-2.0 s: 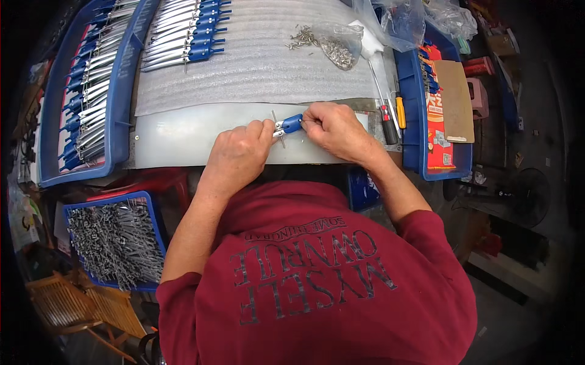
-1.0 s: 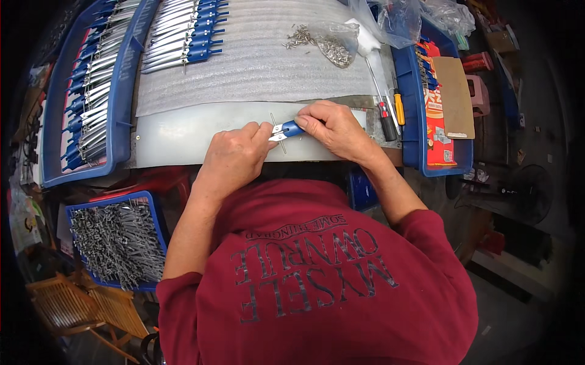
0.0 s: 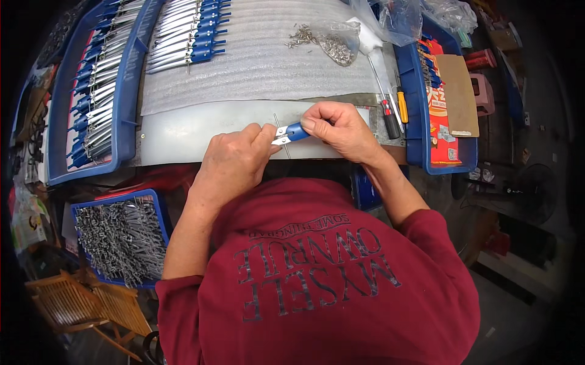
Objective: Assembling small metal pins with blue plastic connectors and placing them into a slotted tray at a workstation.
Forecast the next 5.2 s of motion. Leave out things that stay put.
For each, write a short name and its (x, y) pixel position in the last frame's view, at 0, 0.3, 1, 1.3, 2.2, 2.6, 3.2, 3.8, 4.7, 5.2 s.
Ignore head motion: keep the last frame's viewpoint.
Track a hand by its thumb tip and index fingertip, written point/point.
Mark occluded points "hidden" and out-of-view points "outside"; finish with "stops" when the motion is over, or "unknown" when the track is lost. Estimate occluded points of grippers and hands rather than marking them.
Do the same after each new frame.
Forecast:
left hand: (276, 145)/(266, 136) (276, 146)/(268, 136) (270, 151)/(272, 134) (269, 156)/(271, 140) (270, 157)/(273, 140) (271, 152)/(272, 136) (270, 155)/(273, 138) (271, 152)/(274, 135) (270, 161)/(271, 143) (274, 152)/(266, 139)
right hand: (303, 124)/(304, 127) (301, 122)/(301, 124) (303, 126)/(307, 128) (305, 135)/(309, 137) (302, 135)/(307, 135) (307, 124)/(309, 133) (305, 135)/(308, 130) (307, 118)/(307, 127) (304, 139)/(308, 140) (303, 128)/(306, 131)

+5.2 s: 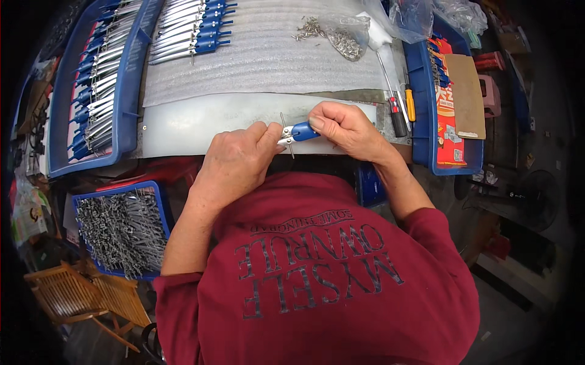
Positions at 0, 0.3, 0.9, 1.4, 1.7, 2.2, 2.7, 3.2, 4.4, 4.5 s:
metal drawing compass with blue cap: (282, 136) (278, 136) (193, 67) (192, 61) (190, 63) stops
left hand: (280, 149)/(272, 135) (276, 148)/(270, 138) (192, 78)/(188, 68) (189, 70)/(189, 56) (186, 69)/(188, 54) (126, 126)/(119, 125) (71, 186)/(65, 185) (116, 237)/(112, 238) (78, 237)/(75, 233) (76, 237)/(73, 233)
right hand: (310, 125)/(313, 128) (306, 127)/(310, 125) (313, 108)/(312, 99) (317, 108)/(315, 100) (315, 108)/(313, 100) (323, 105)/(319, 98) (326, 102)/(322, 93) stops

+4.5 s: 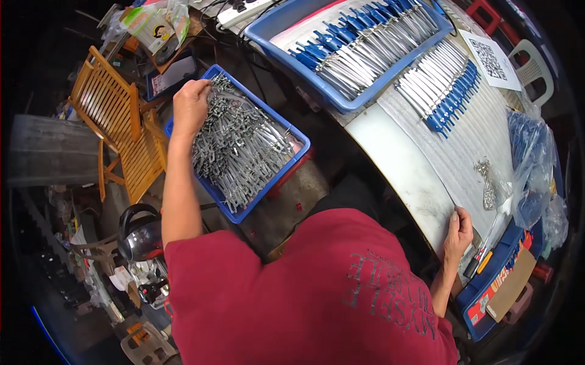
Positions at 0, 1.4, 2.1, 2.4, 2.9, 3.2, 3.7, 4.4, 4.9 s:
metal compass legs with cross screw: (210, 85) (438, 185) (436, 199) (437, 201) (433, 204) (433, 206) stops
left hand: (206, 86)/(207, 81) (435, 189)/(437, 184) (435, 193)/(436, 193) (436, 195)/(438, 193) (437, 194)/(439, 193) (436, 198)/(437, 195) stops
right hand: (456, 215)/(457, 209) (429, 199)/(425, 197) (447, 200)/(442, 194) (447, 199)/(444, 194) (442, 202)/(440, 201) (441, 203)/(439, 202) stops

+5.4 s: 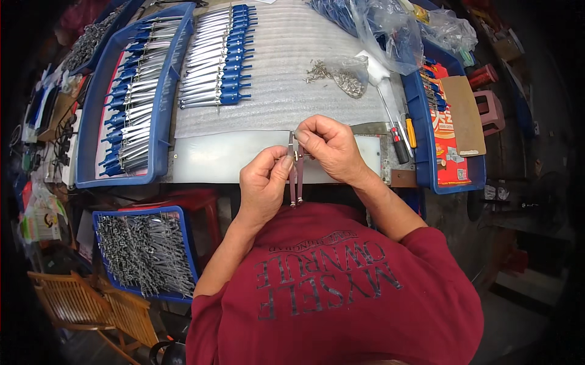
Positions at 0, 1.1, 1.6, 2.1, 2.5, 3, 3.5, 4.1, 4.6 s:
metal compass legs with cross screw: (296, 166) (299, 162) (300, 157) (300, 153) (300, 157) (284, 150) (287, 153) stops
left hand: (289, 158)/(291, 154) (291, 153)/(295, 145) (293, 150)/(299, 148) (294, 145)/(311, 151) (295, 155)/(313, 157) (284, 159)/(282, 142) (285, 162)/(283, 145) (286, 163)/(285, 149) (289, 164)/(288, 147)
right hand: (299, 135)/(298, 138) (301, 127)/(299, 131) (303, 118)/(301, 122) (307, 115)/(303, 119) (311, 122)/(308, 124) (323, 132)/(313, 132) (323, 132)/(313, 141) (313, 139)/(314, 150) (313, 138)/(314, 148)

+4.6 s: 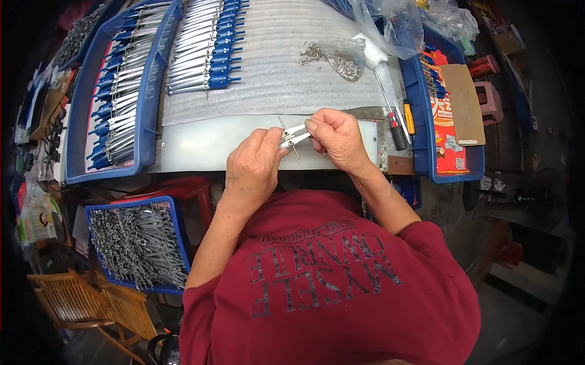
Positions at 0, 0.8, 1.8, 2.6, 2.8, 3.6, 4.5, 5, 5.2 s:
metal compass legs with cross screw: (282, 141) (287, 133) (282, 124) (281, 127) (281, 126) (283, 123) (280, 138) stops
blue plastic compass cap: hidden hidden hidden hidden hidden (388, 33) (331, 112) (332, 123) (332, 122)
left hand: (281, 150)/(280, 132) (285, 139)/(286, 125) (277, 133)/(281, 119) (277, 136)/(279, 122) unknown
right hand: (307, 123)/(307, 134) (310, 119)/(313, 132) (388, 27)/(387, 27) (362, 27)/(363, 18) (362, 28)/(362, 21) (382, 15)/(378, 23) (344, 98)/(332, 99) (343, 111)/(335, 106) (344, 107)/(339, 109)

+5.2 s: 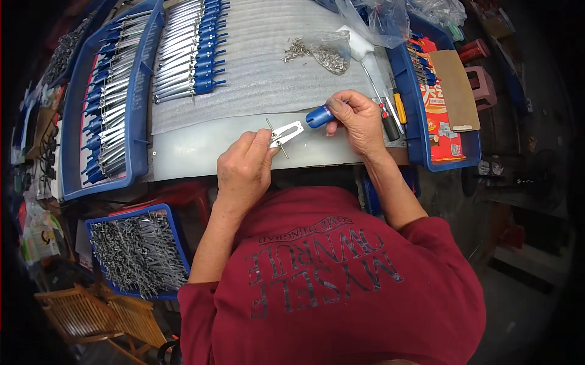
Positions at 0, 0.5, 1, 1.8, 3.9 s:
metal compass legs with cross screw: (271, 140) (274, 144) (277, 145) (278, 145) (282, 159)
blue plastic compass cap: (320, 117) (319, 124) (309, 131) (305, 132) (303, 151)
left hand: (273, 149)/(270, 134) (276, 152)/(272, 137) (278, 154)/(275, 140) (281, 153)/(276, 140) (281, 167)/(279, 152)
right hand: (331, 101)/(326, 104) (329, 99)/(331, 118) (319, 106)/(320, 126) (316, 110)/(317, 128) (310, 162)/(305, 143)

